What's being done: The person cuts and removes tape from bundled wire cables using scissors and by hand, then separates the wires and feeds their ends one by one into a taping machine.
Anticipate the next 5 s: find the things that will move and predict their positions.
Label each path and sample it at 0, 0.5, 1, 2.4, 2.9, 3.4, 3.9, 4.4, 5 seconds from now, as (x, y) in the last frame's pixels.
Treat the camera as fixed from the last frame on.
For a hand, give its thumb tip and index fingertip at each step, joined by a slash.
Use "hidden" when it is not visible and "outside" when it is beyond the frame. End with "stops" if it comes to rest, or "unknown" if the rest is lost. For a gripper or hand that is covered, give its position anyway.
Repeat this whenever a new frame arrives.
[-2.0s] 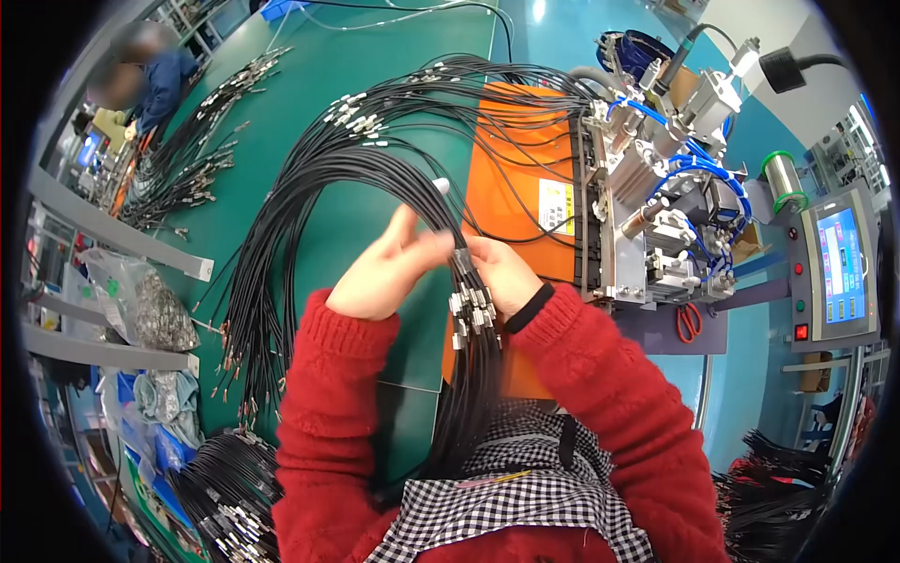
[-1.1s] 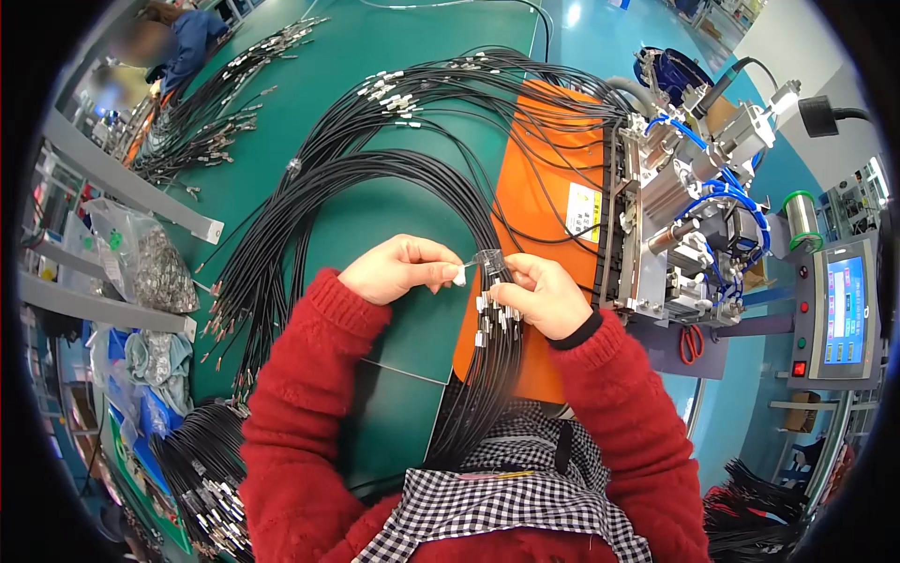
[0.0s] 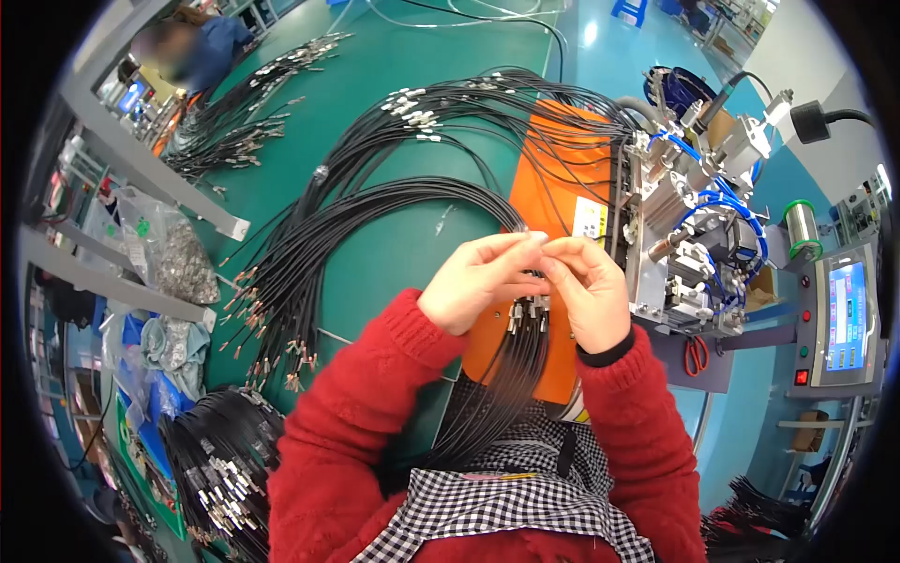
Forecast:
wide clear tape band: (526, 242) (524, 255) (522, 268) stops
clear tape strip: hidden hidden hidden (261, 261) (438, 220) (409, 195) (368, 162) (378, 166) (379, 163)
left hand: (537, 252)/(548, 248) (477, 240)/(481, 241) (98, 370)/(101, 373) (243, 309)/(249, 293) (423, 210)/(433, 219) (335, 164)/(342, 160) (370, 181)/(372, 169) (382, 178)/(378, 164) (374, 173)/(370, 163)
right hand: (550, 268)/(547, 253) (499, 268)/(495, 250) (478, 319)/(475, 303) (339, 267)/(294, 323) (460, 191)/(475, 183) (455, 159)/(462, 140) (386, 154)/(402, 149) (385, 159)/(400, 154) (386, 129)/(395, 127)

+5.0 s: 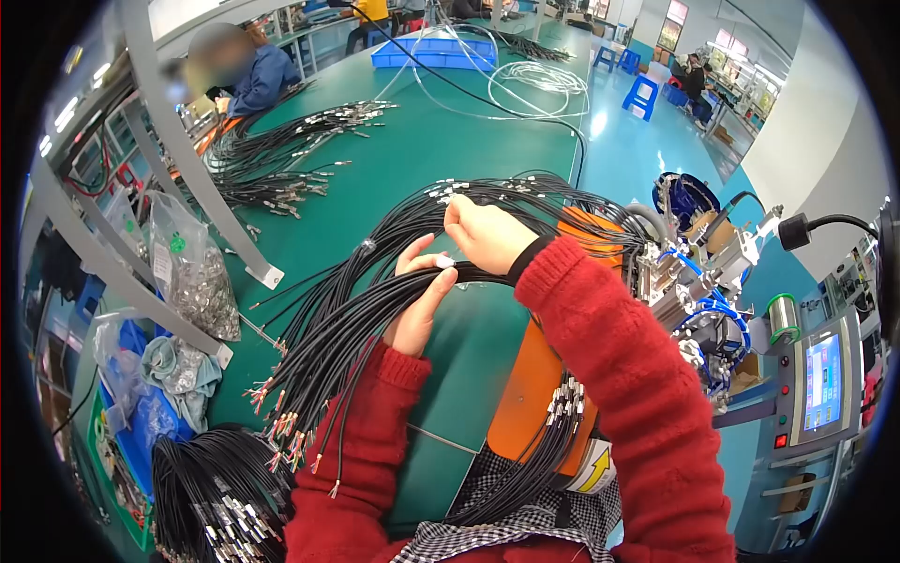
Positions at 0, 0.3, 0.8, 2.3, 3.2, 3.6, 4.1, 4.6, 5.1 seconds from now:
bundle of black cables with white labels: (567, 400) (564, 404) (588, 360) (589, 363) (601, 404) (601, 407) (566, 428) (553, 445) (557, 444)
clear tape strip: (447, 258) (449, 263) (460, 286) (474, 295) (484, 291) (475, 286) (455, 289) stops
left hand: (447, 268)/(442, 257) (439, 273)/(435, 264) (453, 272)/(448, 269) (472, 305)/(460, 278) (477, 316)/(460, 281) (473, 296)/(453, 269) (420, 267)/(412, 261) (419, 296)/(410, 286) (411, 254)/(413, 245)
right hand: (454, 227)/(461, 226) (460, 248)/(467, 245) (460, 292)/(451, 294) (466, 335)/(470, 337) (470, 323)/(444, 318) (479, 274)/(480, 281) (459, 268)/(457, 270) (453, 273)/(453, 281) (454, 276)/(451, 284)

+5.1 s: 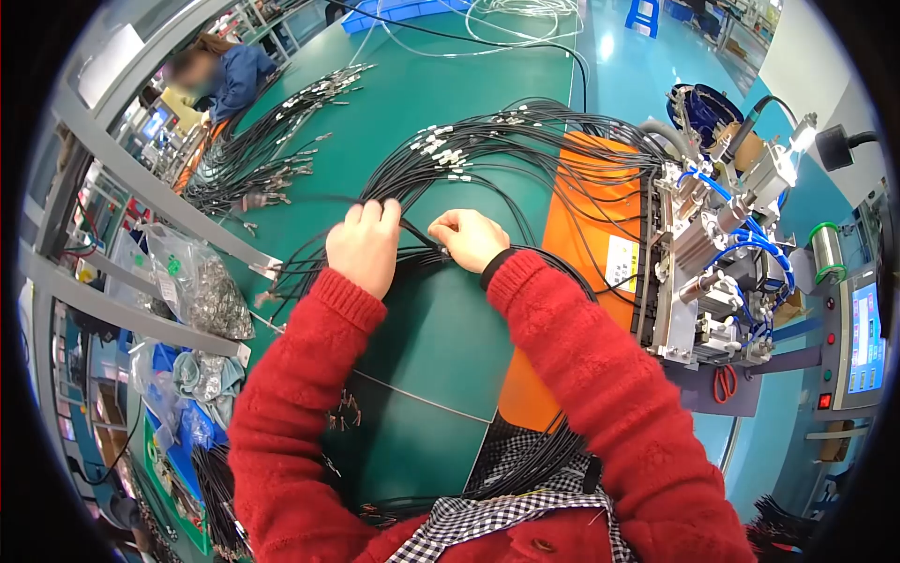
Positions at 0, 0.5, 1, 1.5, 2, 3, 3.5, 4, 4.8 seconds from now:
bundle of black cables with white labels: (570, 415) (567, 418) (584, 290) (585, 285) (602, 330) (599, 370) stops
red-handled scissors: (724, 380) (724, 380) (724, 380) (724, 380) (724, 380) (731, 417) (641, 382) (639, 381) (615, 370)
left hand: (386, 219)/(386, 209) (412, 250)/(366, 198) (413, 243)/(372, 202) (434, 267)/(440, 241) (504, 305)/(513, 300) (557, 333)/(551, 316) (583, 279)/(590, 289) (594, 282)/(602, 289) (591, 293)/(597, 286)
right hand: (441, 232)/(441, 241) (435, 235)/(434, 243) (414, 236)/(418, 236) (429, 218)/(425, 230) (434, 287)/(440, 275) (724, 422)/(729, 415) (632, 382)/(630, 400) (626, 374)/(630, 403) (605, 356)/(621, 364)

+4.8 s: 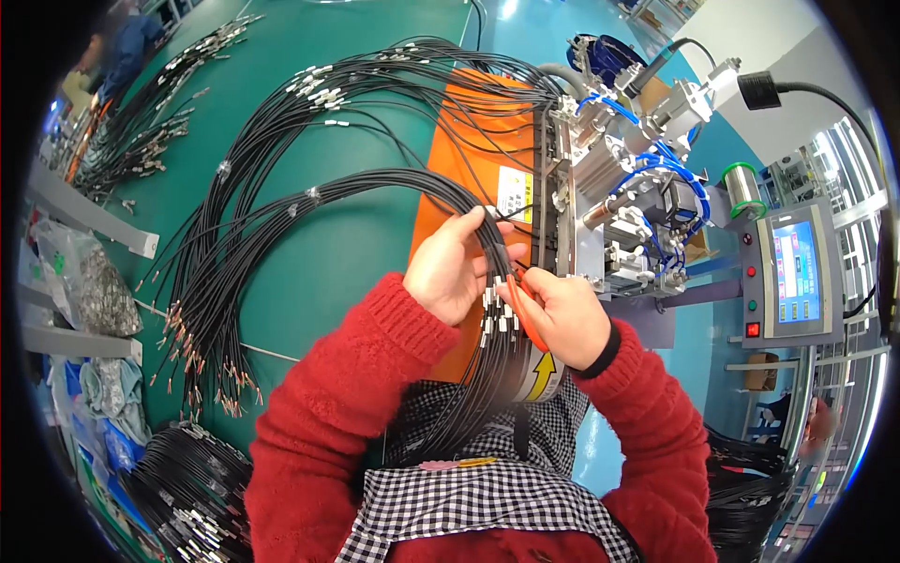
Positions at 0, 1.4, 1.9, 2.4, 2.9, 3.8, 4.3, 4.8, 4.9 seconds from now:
bundle of black cables with white labels: (499, 310) (484, 299) (484, 299) (482, 279) (377, 181) (375, 145) (341, 147) (346, 144) (347, 140)
red-handled scissors: (520, 304) hidden (646, 307) stops
left hand: (483, 220)/(490, 215) (89, 423)/(77, 418) (91, 333)/(77, 319) (298, 208)/(288, 192) (220, 172)/(205, 135) (208, 165)/(196, 136) (200, 159)/(186, 145) (397, 200)/(400, 225) (392, 202)/(398, 223)
right hand: (507, 289)/(527, 296) (626, 322)/(627, 309) (492, 457)/(470, 427) (442, 440)/(414, 441) (431, 349)/(416, 365) (415, 341)/(395, 331) (403, 314)/(391, 306) (410, 287)/(403, 293) (417, 277)/(410, 284)

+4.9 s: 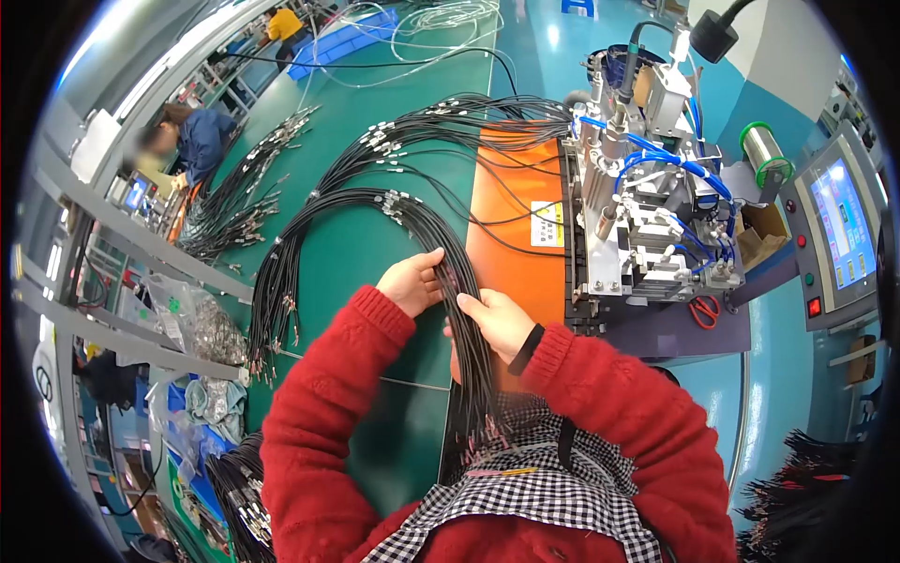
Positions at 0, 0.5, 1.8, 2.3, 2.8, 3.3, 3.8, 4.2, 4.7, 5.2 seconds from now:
bundle of black cables with white labels: (397, 205) (396, 212) (406, 221) stops
single black cable: hidden hidden hidden hidden hidden hidden (509, 299) (511, 291) (544, 305) (536, 301)
left hand: (435, 247)/(444, 263) (422, 261)/(413, 247) (498, 334)/(519, 307) (457, 267)/(460, 248) (516, 372)/(532, 355) (525, 321)/(544, 307) (545, 378)/(563, 370) (547, 353)/(564, 338) (600, 339)/(613, 328) (599, 336)/(608, 323)
right hand: (460, 302)/(458, 310) (498, 296)/(490, 309) (574, 360)/(560, 341) (578, 367)/(568, 342) (566, 356)/(558, 327) (583, 369)/(574, 341) (602, 369)/(596, 350) (627, 366)/(621, 352) (641, 328)/(642, 317) (617, 335)/(619, 327)

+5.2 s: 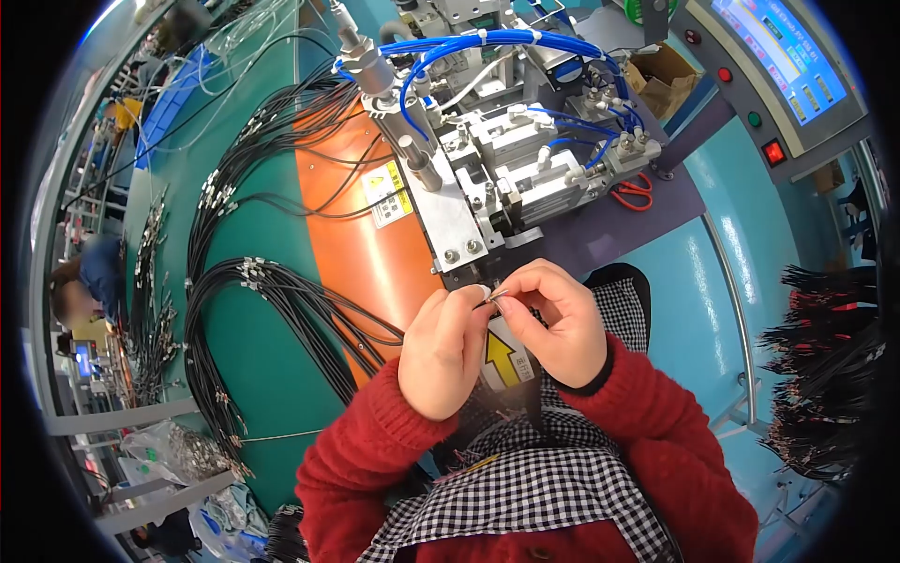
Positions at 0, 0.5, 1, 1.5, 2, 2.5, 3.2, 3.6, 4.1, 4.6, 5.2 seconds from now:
single black cable: (377, 318) (367, 315) (367, 312) (367, 312) (375, 314) (367, 309) (365, 307) (364, 307) (363, 305) (360, 306) (347, 285)
left hand: (483, 315)/(484, 298) (469, 310)/(476, 300) (474, 308)/(474, 303) (475, 309)/(478, 298) (484, 313)/(492, 300) (453, 311)/(470, 285) unknown
right hand: (504, 307)/(501, 298) (495, 312)/(495, 306) (499, 302)/(497, 295) (499, 302)/(496, 295) (511, 313)/(511, 309) (520, 281)/(515, 282) (519, 284)/(512, 283) (516, 286)/(512, 288) (511, 283)/(511, 284) (509, 286)/(512, 288) (527, 279)/(526, 275)

